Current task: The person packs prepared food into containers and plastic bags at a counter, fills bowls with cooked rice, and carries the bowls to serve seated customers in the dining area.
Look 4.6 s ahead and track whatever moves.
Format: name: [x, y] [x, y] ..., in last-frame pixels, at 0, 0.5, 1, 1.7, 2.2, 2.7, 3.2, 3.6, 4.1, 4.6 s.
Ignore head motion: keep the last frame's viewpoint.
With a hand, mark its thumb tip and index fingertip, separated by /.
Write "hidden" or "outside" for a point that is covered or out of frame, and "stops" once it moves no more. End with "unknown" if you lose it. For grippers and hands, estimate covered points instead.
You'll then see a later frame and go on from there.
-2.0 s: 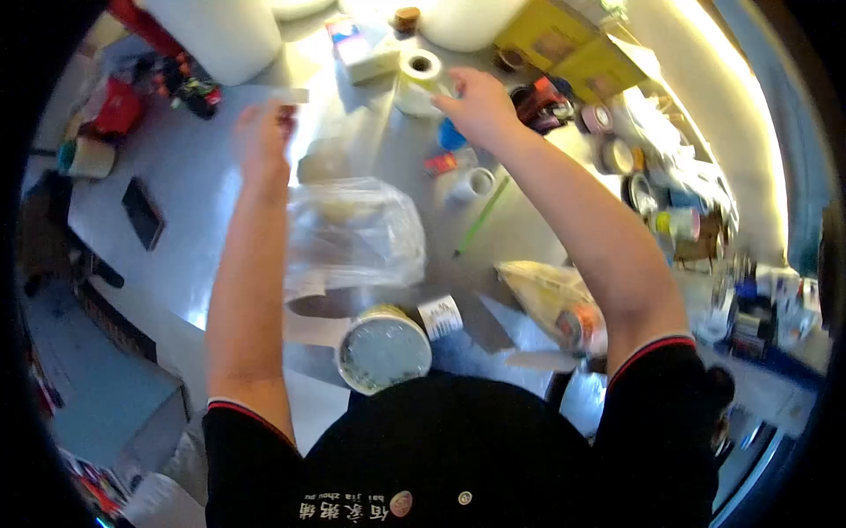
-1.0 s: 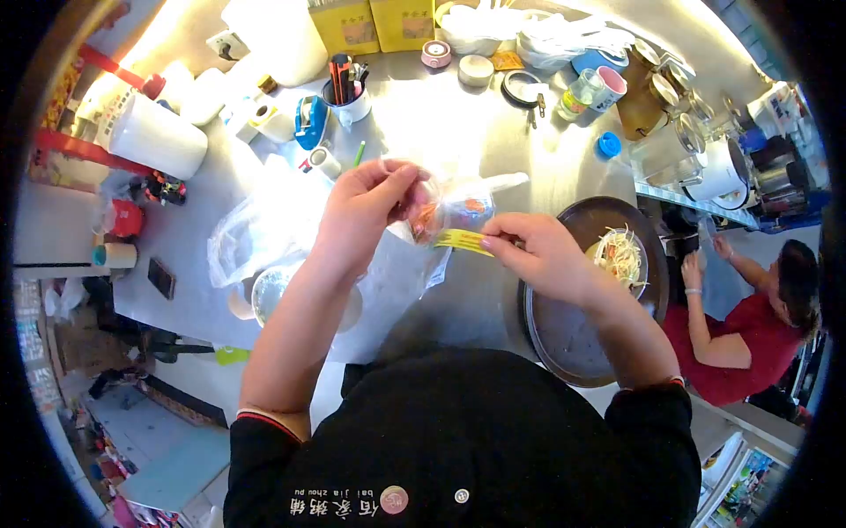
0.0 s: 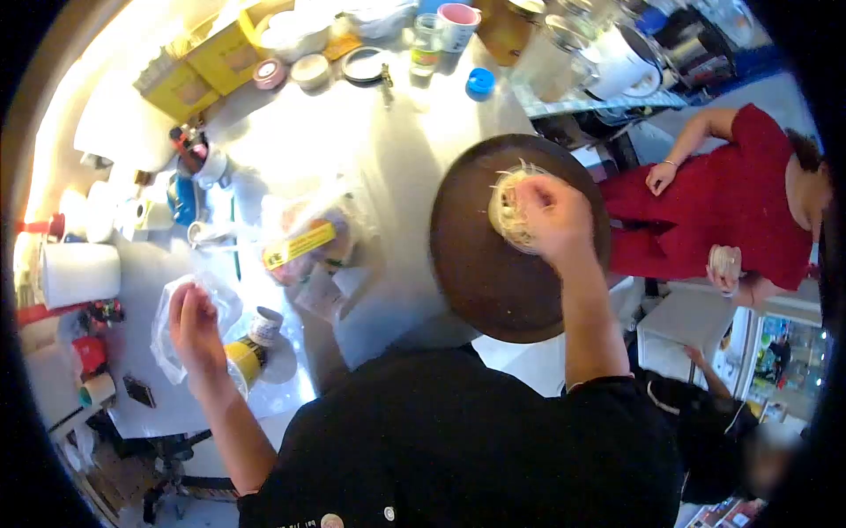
clear container of shredded potato: [524, 209] [530, 208] [503, 242] [293, 389] [236, 377] [228, 371] stops
yellow lidded soup cup: [239, 364] [239, 364] [239, 364] [233, 402] [183, 441] [153, 406] [148, 392] stops
white printed receipt: [324, 293] [324, 293] [324, 293] [324, 293] [324, 293] [331, 298] [333, 322] [332, 319] [330, 321] [345, 301]
left hand: [189, 296]/[191, 282] [217, 379]/[217, 369] [230, 416]/[235, 411] [224, 424]/[225, 422] [183, 461]/[182, 448] [153, 427]/[153, 420] [139, 419]/[146, 409] [140, 434]/[139, 423] stops
right hand: [521, 189]/[523, 191] [558, 241]/[558, 244] [554, 264]/[551, 261] [335, 405]/[339, 403] [264, 384]/[267, 384] [335, 301]/[338, 285] [348, 340]/[348, 322] [347, 338]/[349, 315] [344, 342]/[347, 318] [356, 329]/[364, 312]

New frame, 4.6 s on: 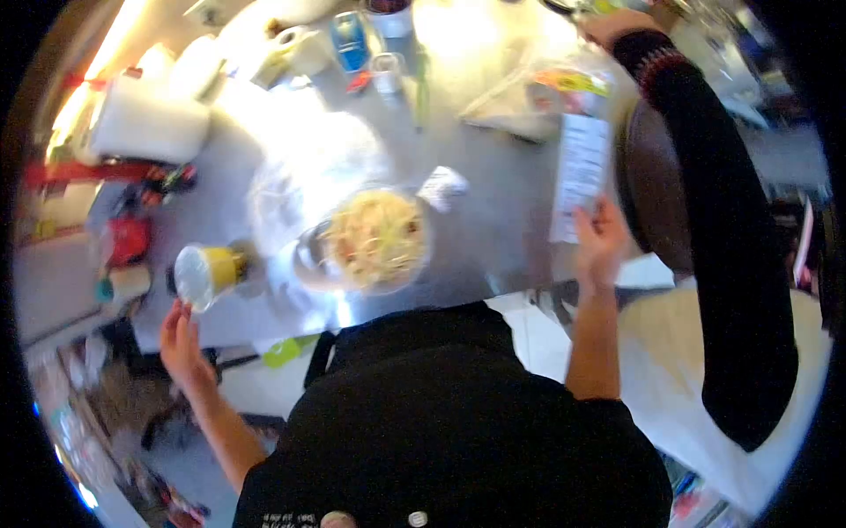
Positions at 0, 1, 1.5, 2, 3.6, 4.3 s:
white printed receipt: [580, 177] [584, 182] [580, 178] [558, 162] hidden hidden
left hand: [184, 317]/[178, 304] [186, 291]/[181, 277] [196, 289]/[192, 275] [157, 296]/[156, 286] [193, 279]/[184, 277] [276, 310]/[275, 288]
right hand: [579, 212]/[588, 197] [579, 214]/[580, 202] [575, 211]/[578, 199] [502, 248]/[519, 233] unknown

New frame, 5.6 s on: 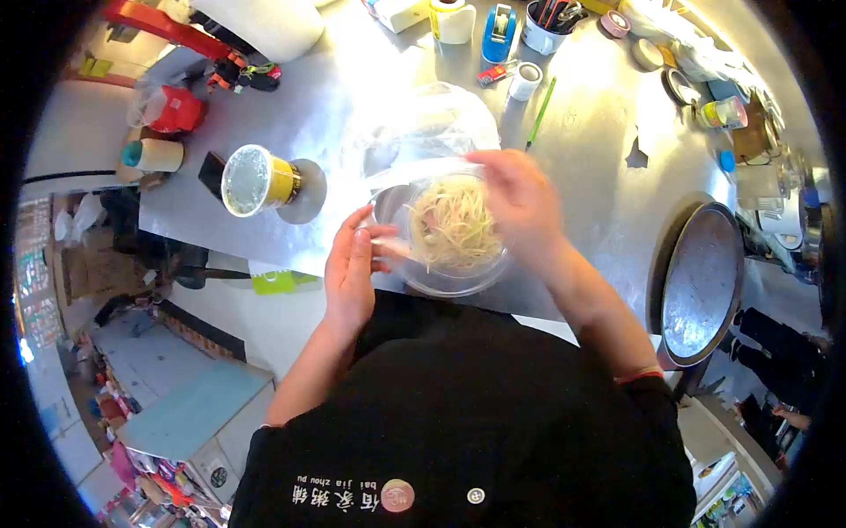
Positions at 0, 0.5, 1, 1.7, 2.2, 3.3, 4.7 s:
clear plastic lid: [443, 227] [457, 222] [471, 237] [519, 240] [475, 235] [457, 237] [347, 130]
left hand: [373, 236]/[366, 208] [408, 218]/[406, 200] [443, 247]/[454, 224] [479, 240]/[475, 197] [427, 211]/[429, 197] [474, 260]/[458, 203] [253, 230]/[222, 189]
right hand: [485, 174]/[472, 158] [478, 182]/[469, 169] [518, 217]/[511, 195] [570, 238]/[578, 216] [526, 227]/[524, 208] [478, 228]/[475, 194] [283, 176]/[291, 141]

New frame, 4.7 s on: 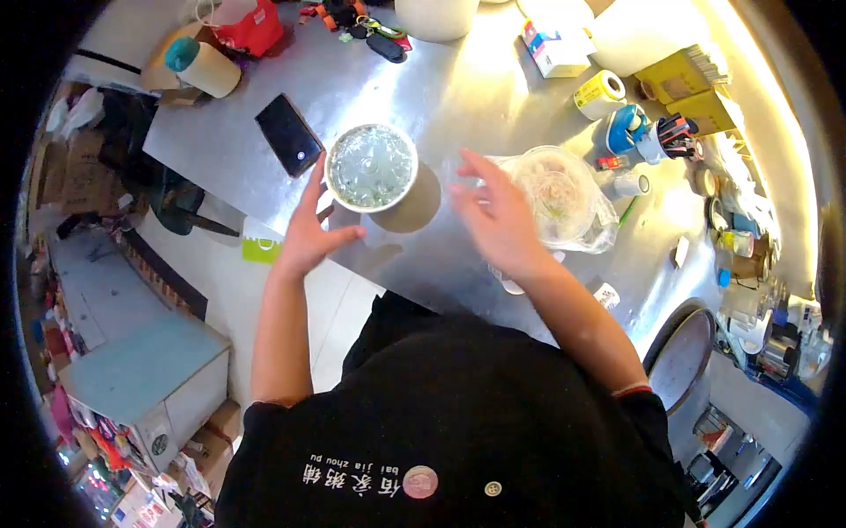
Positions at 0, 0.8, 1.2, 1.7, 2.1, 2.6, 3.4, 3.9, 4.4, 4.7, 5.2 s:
yellow lidded soup cup: [371, 169] [586, 180] [589, 187] [582, 175] stops
clear plastic bag: [542, 202] [542, 202] [542, 202] [571, 201] [625, 211] [639, 249] [644, 260] [648, 241] [688, 228] [707, 205] [677, 156]
long curled receipt marked #7: [509, 282] [509, 282] [509, 282] [509, 282] [584, 270] [530, 224] [545, 296] [527, 238] stops
left hand: [365, 229]/[323, 156] [579, 227]/[566, 149] [551, 221]/[551, 153] [522, 128]/[515, 130] [605, 113]/[607, 140] [658, 132]/[663, 136] [672, 147]/[674, 145] [676, 163]/[659, 139] [718, 160]/[700, 84] [701, 176]/[692, 101] [712, 137]/[630, 93]
right hand: [457, 195]/[467, 156] [627, 199]/[613, 176] [638, 208]/[632, 186] [637, 190]/[630, 188] [700, 185]/[688, 168] [512, 274]/[526, 243] [556, 339]/[539, 312] [703, 234]/[714, 210] [729, 191]/[723, 147] [723, 188]/[715, 146] [743, 125]/[745, 127]

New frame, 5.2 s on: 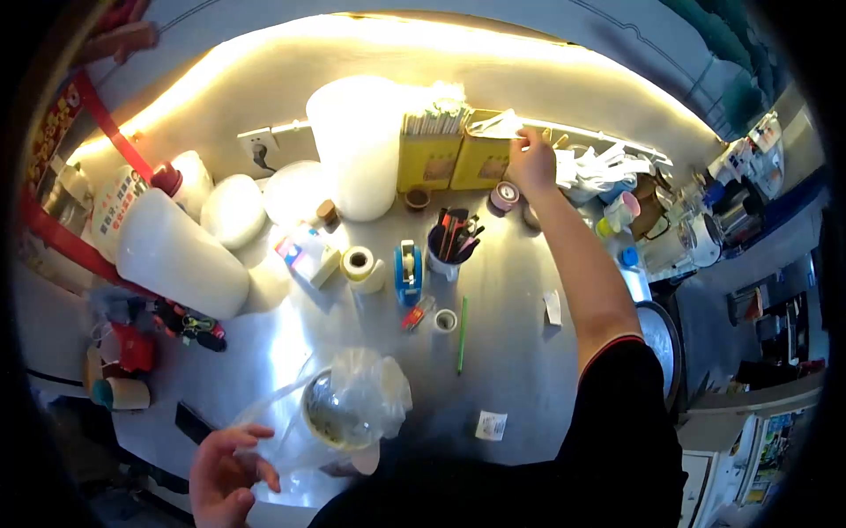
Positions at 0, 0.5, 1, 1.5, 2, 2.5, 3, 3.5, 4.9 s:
clear plastic bag: [341, 409] [354, 387] [346, 385] [345, 385] [343, 386] [328, 396] [279, 484] [278, 499] [337, 444]
wrapped disposable utensils: hidden hidden [504, 103] [489, 122] [489, 119] [488, 90] outside outside hidden
left hand: [250, 496]/[247, 440] [234, 461]/[232, 420] [226, 446]/[230, 402] [218, 445]/[224, 404] [216, 439]/[226, 410] [222, 467]/[234, 429] [238, 499]/[233, 458] [214, 476]/[221, 443] [301, 455]/[298, 402]
right hand: [513, 138]/[520, 134] [510, 111]/[509, 106] [517, 83]/[519, 78] [501, 106]/[503, 105] [502, 91]/[504, 90] [511, 60]/[511, 65] outside/[169, 523] [220, 517]/[213, 505] [355, 424]/[328, 403]

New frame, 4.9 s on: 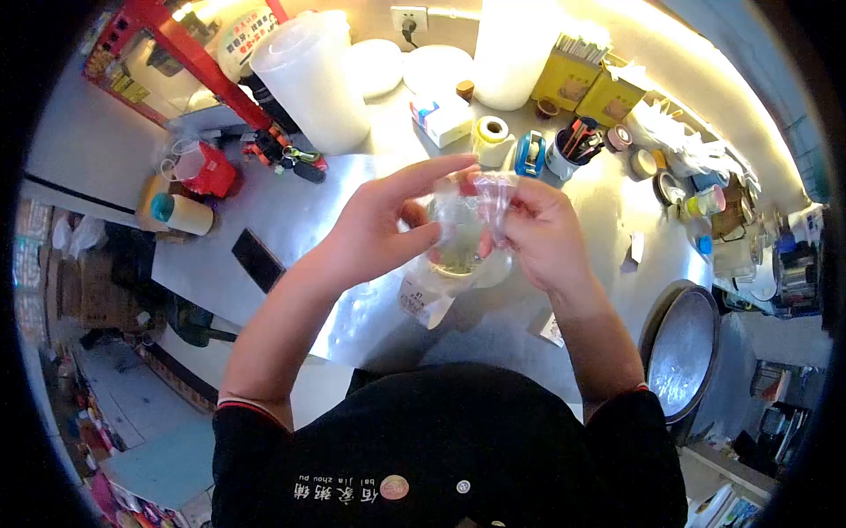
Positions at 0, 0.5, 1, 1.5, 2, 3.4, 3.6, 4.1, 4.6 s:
clear plastic bag: [463, 238] [457, 240] [448, 244] [447, 244] [451, 242] [444, 248] stops
left hand: [428, 229]/[462, 162] [410, 249]/[419, 221] [418, 297]/[404, 295] [405, 286]/[391, 292] [434, 236]/[455, 200] [421, 160]/[424, 165] [451, 153]/[449, 156] [475, 148]/[475, 145] [473, 147]/[471, 148]
right hand: [494, 216]/[473, 191] [501, 218]/[514, 221] [459, 190]/[482, 199] [471, 185]/[494, 202] [459, 224]/[451, 213] [495, 152]/[495, 147] [490, 156]/[490, 154] [487, 152]/[483, 147] [484, 152]/[482, 148]

